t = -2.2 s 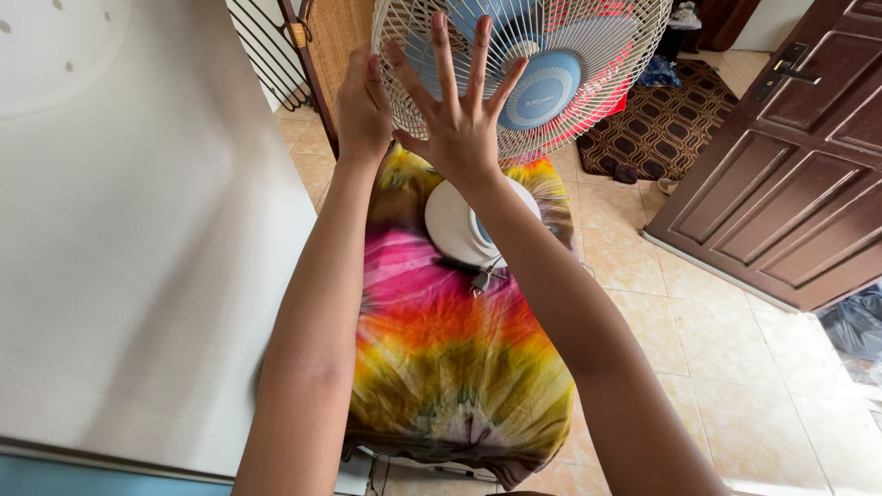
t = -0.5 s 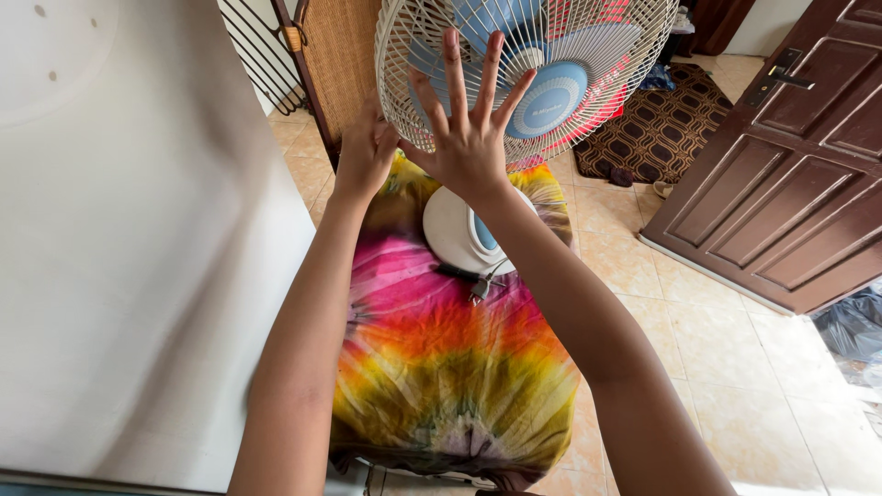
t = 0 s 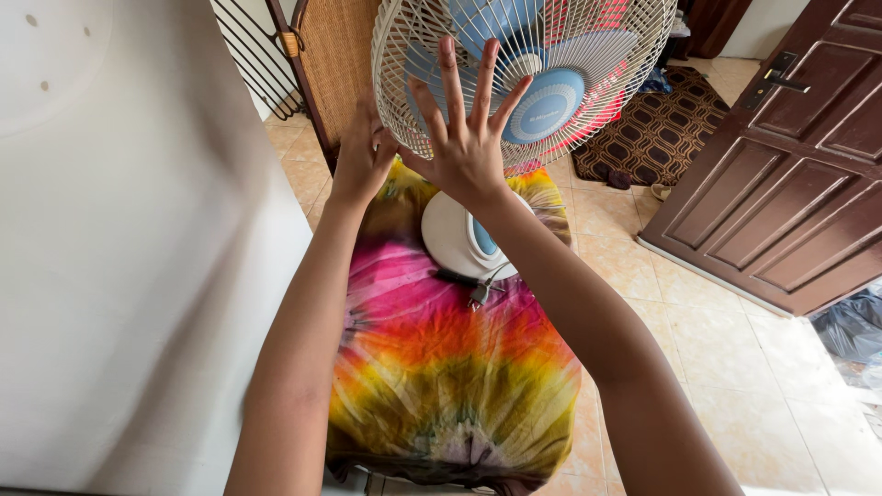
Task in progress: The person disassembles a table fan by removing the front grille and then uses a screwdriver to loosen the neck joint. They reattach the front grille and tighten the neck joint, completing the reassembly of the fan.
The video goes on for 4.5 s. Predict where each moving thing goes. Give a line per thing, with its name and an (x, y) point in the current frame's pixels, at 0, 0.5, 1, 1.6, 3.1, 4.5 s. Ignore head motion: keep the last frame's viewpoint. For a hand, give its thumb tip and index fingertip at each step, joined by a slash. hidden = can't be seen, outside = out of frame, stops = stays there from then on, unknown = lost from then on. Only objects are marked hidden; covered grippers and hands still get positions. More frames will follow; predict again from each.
white and blue table fan: (524, 116) (520, 114) (524, 117) (523, 115) (522, 107) (511, 90)
left hand: (394, 128)/(378, 80) (386, 128)/(371, 77) (388, 82)/(366, 25) (374, 69)/(368, 34) (368, 5)/outside unknown
right hand: (396, 146)/(417, 76) (397, 154)/(411, 80) (395, 154)/(418, 78) (406, 157)/(419, 88) (405, 18)/outside outside

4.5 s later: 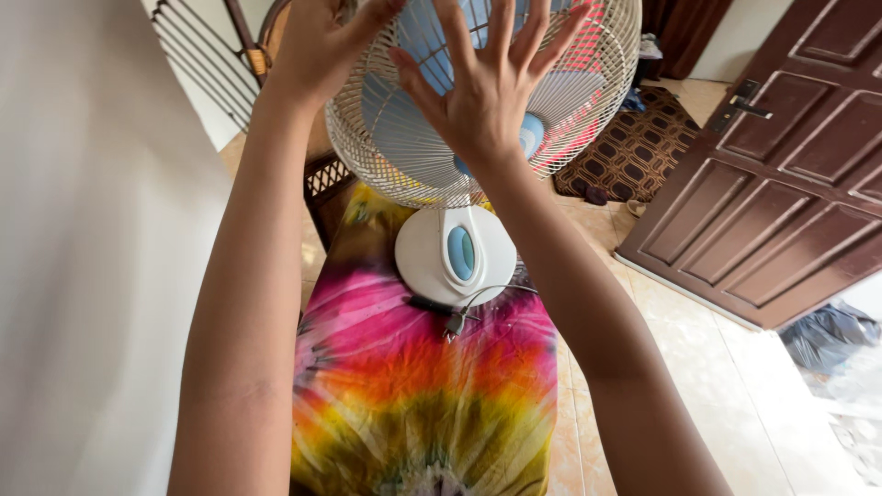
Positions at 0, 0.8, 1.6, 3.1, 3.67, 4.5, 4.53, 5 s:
white and blue table fan: (485, 132) (463, 141) (485, 154) (483, 154) (487, 146) stops
black-handled screwdriver: (425, 303) (425, 303) (426, 301) (417, 241) (416, 219) (413, 216) (415, 216) (426, 222)
right hand: (394, 56)/outside (392, 163)/(443, 115) (433, 311)/(433, 296) (410, 243)/(408, 236) (406, 212)/(408, 207) (409, 207)/(402, 217) (408, 207)/(406, 213) (417, 218)/(425, 218)

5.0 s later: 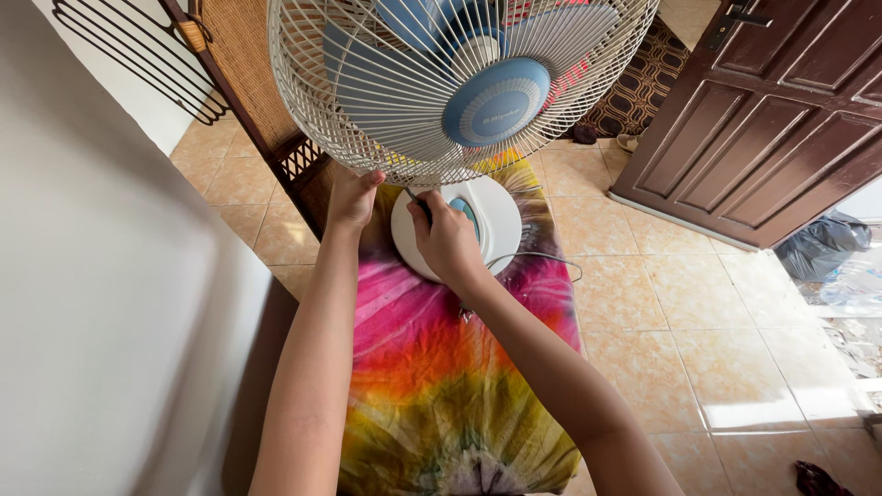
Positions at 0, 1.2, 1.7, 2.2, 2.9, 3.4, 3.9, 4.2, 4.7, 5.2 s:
white and blue table fan: (471, 109) (474, 106) (472, 104) (468, 96) (460, 92) (470, 96) (474, 103) (460, 99) stops
black-handled screwdriver: (422, 207) (434, 215) (437, 207) (438, 199) (441, 202) (439, 198) (427, 206) (439, 216) (495, 193) (495, 183)
left hand: (382, 177)/(375, 129) (388, 174)/(381, 127) (392, 177)/(386, 129) (399, 177)/(385, 137) (409, 176)/(380, 138) (407, 181)/(390, 142) (399, 180)/(389, 137) (385, 175)/(376, 131) (427, 198)/(418, 142) (453, 180)/(431, 145)
right hand: (411, 205)/(420, 202) (419, 216)/(432, 209) (424, 209)/(434, 197) (429, 204)/(437, 197) (433, 204)/(440, 197) (433, 194)/(431, 208) (421, 200)/(423, 200) (443, 220)/(439, 234) (487, 199)/(493, 188) (488, 188)/(493, 177)

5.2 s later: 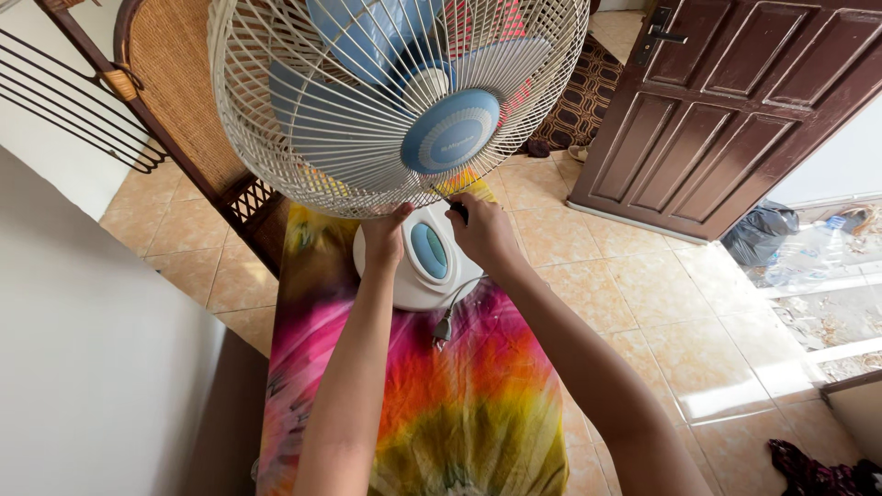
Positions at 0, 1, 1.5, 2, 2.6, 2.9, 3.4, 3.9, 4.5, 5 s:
white and blue table fan: (416, 132) (412, 127) (406, 133) (406, 125) (404, 123) (422, 125) (414, 127) (424, 120) (423, 146) (411, 152)
black-handled screwdriver: (456, 207) (465, 218) (504, 170) hidden hidden hidden hidden (579, 103) (378, 336) (399, 340)
left hand: (414, 207)/(389, 175) (411, 203)/(386, 174) (397, 208)/(376, 169) (405, 205)/(384, 174) (413, 202)/(385, 172) (431, 200)/(403, 174) (429, 208)/(404, 185) (344, 216)/(324, 167) (241, 173)/(214, 121) outside
right hand: (449, 212)/(453, 200) (460, 223)/(466, 220) (544, 132)/(512, 127) (553, 86)/(519, 68) (531, 108)/(499, 89) (510, 125)/(484, 107) (563, 44)/(530, 36) (562, 127)/(567, 124) (385, 345)/(384, 329) (330, 36)/outside

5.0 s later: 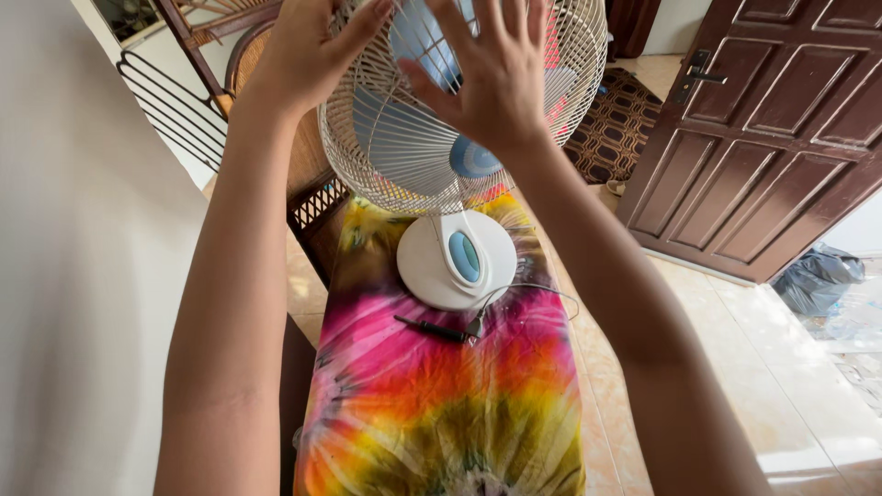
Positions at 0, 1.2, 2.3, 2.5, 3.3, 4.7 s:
white and blue table fan: (460, 149) (452, 148) (473, 148) (474, 152) (475, 147) (447, 136)
left hand: (378, 14)/outside (369, 7)/outside (335, 168)/(335, 132) (337, 163)/(337, 134) (321, 166)/(330, 151) (588, 133)/(595, 68)
right hand: (410, 63)/outside (371, 98)/(388, 17) (376, 203)/(342, 161) (364, 208)/(341, 161) (437, 232)/(468, 224) (605, 59)/(584, 41)

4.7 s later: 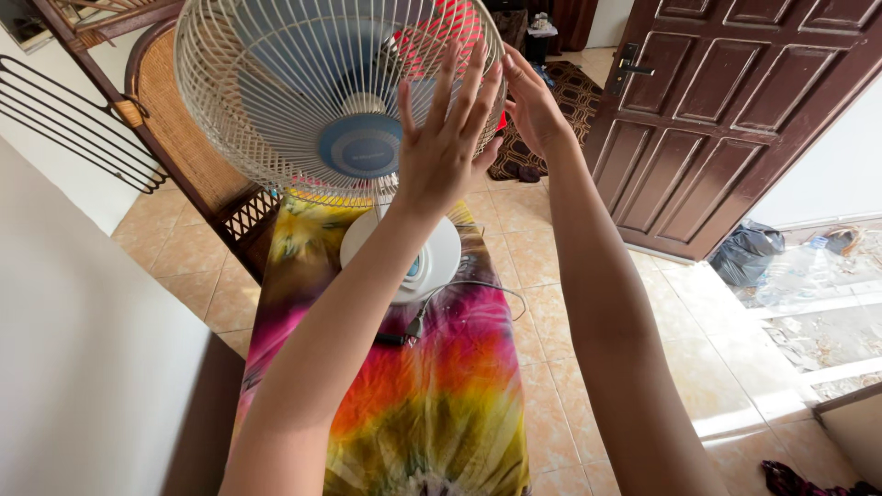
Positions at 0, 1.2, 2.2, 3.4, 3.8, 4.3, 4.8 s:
white and blue table fan: (361, 141) (350, 132) (338, 136) (341, 142) (351, 140) (354, 137) (360, 136)
left hand: (500, 133)/(494, 70) (493, 105)/(466, 76) (466, 131)/(408, 8) (461, 146)/(423, 87) (433, 192)/(366, 157) (435, 198)/(398, 154) (444, 185)/(410, 144)
right hand: (513, 59)/(495, 40) (500, 62)/(491, 52) outside (520, 125)/(484, 114) (466, 180)/(442, 169) (469, 163)/(429, 150) (469, 156)/(450, 141)

